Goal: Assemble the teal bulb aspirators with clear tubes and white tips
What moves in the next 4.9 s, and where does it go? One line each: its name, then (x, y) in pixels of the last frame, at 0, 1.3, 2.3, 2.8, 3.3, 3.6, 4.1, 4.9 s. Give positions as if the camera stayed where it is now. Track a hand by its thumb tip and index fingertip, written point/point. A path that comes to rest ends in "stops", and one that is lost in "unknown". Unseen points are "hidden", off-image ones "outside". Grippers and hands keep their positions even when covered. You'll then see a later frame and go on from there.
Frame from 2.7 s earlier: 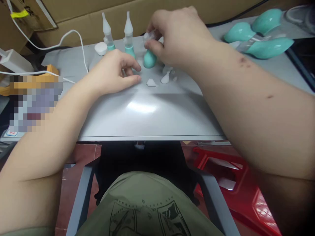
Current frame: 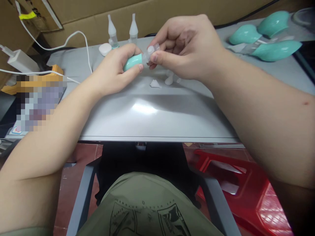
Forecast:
teal rubber bulb: (132, 62) (133, 61) (134, 61) (127, 54) (125, 61) (124, 62) (125, 64) (126, 68)
clear plastic tube: (150, 53) (149, 53) (150, 52) (143, 45) (134, 55) (135, 56) (138, 59) (138, 64)
white nozzle tip: (155, 84) (155, 84) (155, 84) (155, 84) (154, 76) (157, 47) (150, 54) (147, 64)
left hand: (142, 69)/(136, 68) (147, 68)/(138, 66) (148, 67)/(143, 67) (151, 51)/(136, 60) (144, 59)/(134, 64) (149, 57)/(138, 68) (155, 60)/(138, 73) (153, 69)/(137, 77)
right hand: (145, 65)/(150, 53) (142, 61)/(150, 55) (139, 60)/(150, 53) (150, 66)/(145, 49) (158, 76)/(151, 73) (155, 56)/(149, 41) (146, 62)/(142, 52) (148, 66)/(144, 64)

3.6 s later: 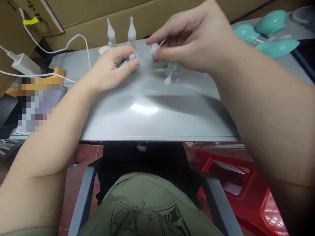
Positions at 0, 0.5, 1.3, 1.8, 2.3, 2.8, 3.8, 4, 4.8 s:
teal rubber bulb: (123, 64) (124, 66) (124, 70) (121, 80) (123, 73) (124, 72) (131, 64) (151, 55) (150, 56)
clear plastic tube: (133, 58) (137, 60) (136, 66) (136, 70) (136, 69) (136, 68) (145, 42) (158, 33) (153, 42)
white nozzle tip: (155, 49) (148, 55) (145, 65) (143, 70) (143, 71) (143, 69) (155, 25) (164, 10) (156, 27)
left hand: (147, 58)/(137, 69) (152, 61)/(137, 74) (151, 70)/(136, 78) (150, 74)/(135, 83) (150, 77)/(136, 83) (148, 72)/(133, 80) (148, 49)/(139, 65) (135, 34)/(126, 68) (139, 74)/(130, 81)
right hand: (153, 57)/(147, 43) (145, 63)/(141, 54) (147, 67)/(143, 65) (147, 71)/(143, 73) (146, 73)/(143, 73) (145, 74)/(143, 72) (156, 30)/(149, 35) (168, 23)/(158, 27) unknown

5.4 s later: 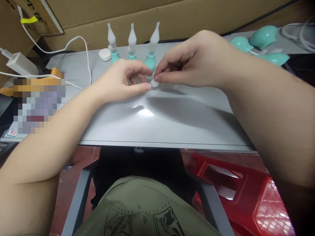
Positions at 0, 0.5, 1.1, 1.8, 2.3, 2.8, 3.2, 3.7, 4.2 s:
white nozzle tip: (155, 82) (141, 77) (144, 77) (143, 68) (143, 67) (143, 68) (143, 70) (144, 71) (146, 73)
left hand: (148, 89)/(149, 82) (144, 85)/(143, 81) (150, 84)/(146, 77) (156, 76)/(138, 70) (158, 75)/(136, 67) (158, 78)/(136, 68) (152, 82)/(136, 69) (138, 92)/(134, 69) (139, 94)/(132, 72)
right hand: (159, 79)/(155, 79) (175, 85)/(169, 82) (166, 79)/(161, 79) (148, 73)/(151, 67) (148, 71)/(149, 67) (146, 74)/(150, 67) (144, 73)/(148, 67) (145, 75)/(151, 68) (148, 77)/(151, 71)

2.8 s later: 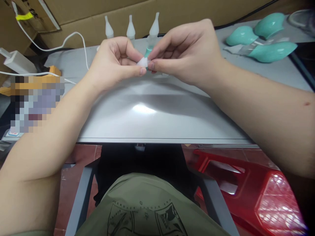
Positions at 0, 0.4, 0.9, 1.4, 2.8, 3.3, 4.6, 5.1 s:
clear plastic tube: (169, 69) (169, 69) (169, 69) (169, 69) (169, 69) (169, 69) (169, 69) (160, 58)
white nozzle tip: (143, 62) (143, 63) (144, 65) (146, 68) (144, 55) (143, 56) (136, 85) (137, 87)
left hand: (159, 72)/(135, 63) (152, 76)/(135, 64) (138, 87)/(134, 64) (139, 90)/(132, 68) (147, 78)/(136, 60) (144, 75)/(134, 59) (134, 88)/(141, 89) (151, 76)/(159, 51)
right hand: (146, 69)/(150, 61) (144, 67)/(148, 60) (145, 69)/(151, 61) (148, 71)/(152, 65) (144, 54)/(152, 53) (139, 54)/(148, 56) (183, 64)/(177, 57) (162, 58)/(158, 54)

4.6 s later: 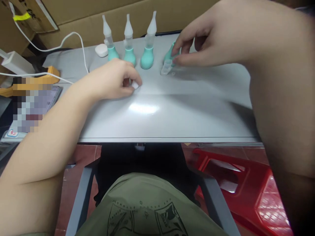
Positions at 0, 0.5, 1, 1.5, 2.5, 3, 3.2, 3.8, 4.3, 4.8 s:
clear plastic tube: (167, 67) (158, 57) (138, 54) (139, 61) (141, 54) (141, 56) (141, 56) (142, 55) (145, 56) (147, 59)
small translucent valve: (173, 74) (173, 74) hidden hidden (145, 58) stops
left hand: (132, 87)/(140, 88) (149, 74)/(157, 50) (143, 60)/(148, 43) (145, 71)/(145, 60) (151, 69)/(149, 52) (149, 72)/(148, 55) (144, 72)/(148, 57) (151, 70)/(150, 53) (152, 70)/(157, 51) (147, 67)/(155, 36)
right hand: (181, 62)/(175, 55) (160, 57)/(156, 53) (175, 73)/(165, 69) (181, 77)/(175, 73) (140, 64)/(149, 62) (143, 62)/(148, 62) (144, 61)/(149, 62) (145, 60)/(150, 61) (145, 65)/(151, 51) (146, 65)/(140, 58)

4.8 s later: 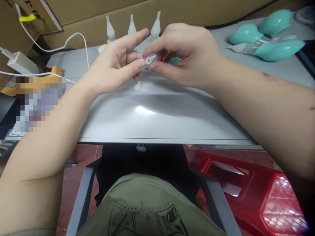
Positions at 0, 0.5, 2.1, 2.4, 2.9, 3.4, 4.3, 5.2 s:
teal rubber bulb: (175, 61) (175, 61) (175, 61) (175, 61) (179, 56) (155, 55) (129, 56) (132, 63)
clear plastic tube: (150, 60) (151, 62) hidden (180, 17) (176, 28) (163, 11) (152, 49) (153, 56)
small translucent valve: (149, 60) hidden hidden hidden hidden (169, 8) (154, 44) (154, 52)
left hand: (151, 68)/(159, 37) (154, 66)/(156, 59) (136, 69)/(145, 23) (140, 73)/(145, 54) (141, 77)/(142, 61) (155, 67)/(161, 43) (138, 62)/(131, 63) (149, 70)/(140, 68)

